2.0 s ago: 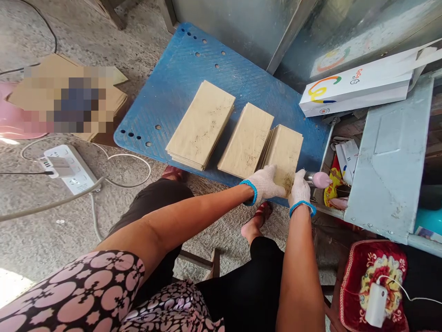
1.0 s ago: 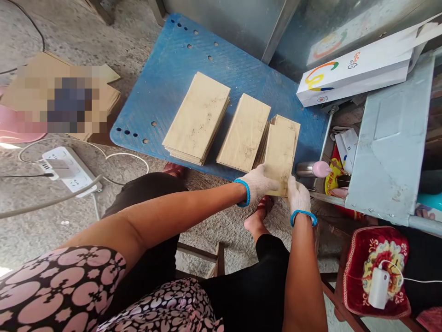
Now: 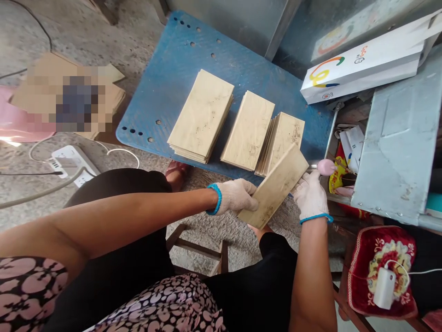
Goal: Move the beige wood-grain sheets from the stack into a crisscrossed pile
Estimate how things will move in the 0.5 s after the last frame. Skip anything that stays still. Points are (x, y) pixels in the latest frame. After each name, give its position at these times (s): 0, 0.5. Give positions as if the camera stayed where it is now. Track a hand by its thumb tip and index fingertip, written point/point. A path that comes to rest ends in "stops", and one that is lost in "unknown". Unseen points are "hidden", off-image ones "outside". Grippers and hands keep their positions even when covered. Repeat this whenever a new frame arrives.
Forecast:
beige wood-grain sheets: (274, 186) (285, 188)
left hand: (253, 210)/(263, 208) (258, 213)/(254, 211)
right hand: (316, 168)/(296, 169) (325, 172)/(302, 166)

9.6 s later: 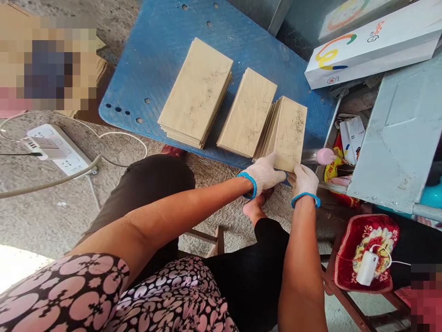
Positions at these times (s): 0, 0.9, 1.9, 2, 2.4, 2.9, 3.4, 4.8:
beige wood-grain sheets: (289, 135) (287, 133) (286, 154) (287, 155) (285, 157) (280, 158) (279, 158) (276, 162)
left hand: (282, 177)/(279, 165) (278, 173)/(279, 161) (272, 180)/(270, 177) (272, 179)/(267, 179) (268, 181)/(267, 182) (263, 194)/(263, 196) (267, 190)/(265, 191) (274, 159)/(271, 150)

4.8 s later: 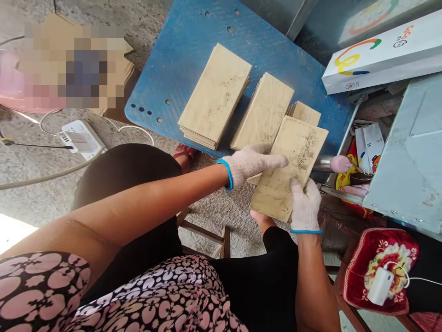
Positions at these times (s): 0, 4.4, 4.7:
beige wood-grain sheets: (305, 115) (305, 115) (299, 137)
left hand: (291, 165)/(286, 155) (282, 185)/(278, 169) (286, 186)/(281, 168)
right hand: (292, 180)/(292, 180) (298, 170)/(297, 177) (301, 170)/(302, 180)

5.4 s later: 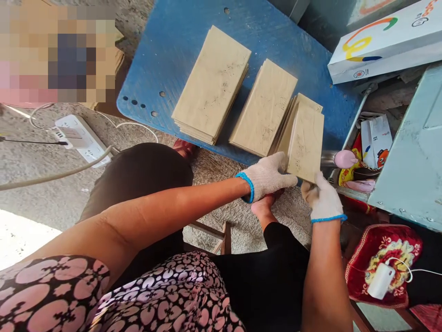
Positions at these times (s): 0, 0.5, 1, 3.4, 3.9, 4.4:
beige wood-grain sheets: (306, 142) (289, 175) (278, 193) hidden hidden hidden
beige wood-grain sheets: (306, 103) (306, 103) (306, 103) (306, 103) (306, 103) (300, 134)
left hand: (295, 181)/(286, 173) (283, 186)/(285, 182) (257, 208)/(265, 205) (276, 193)/(275, 170) (279, 183)/(278, 162) (280, 181)/(279, 166)
right hand: (313, 171)/(313, 171) (293, 208)/(289, 203) (315, 187)/(325, 176) (304, 166)/(306, 164) (300, 165)/(298, 167) unknown

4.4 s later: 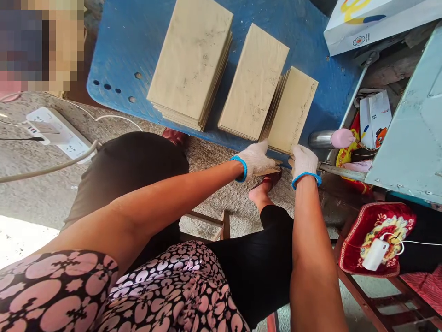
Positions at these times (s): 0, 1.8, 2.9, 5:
beige wood-grain sheets: (292, 111) (271, 175) (251, 195) hidden
left hand: (274, 166)/(273, 150) (260, 187)/(268, 178) (213, 238)/(223, 222) unknown

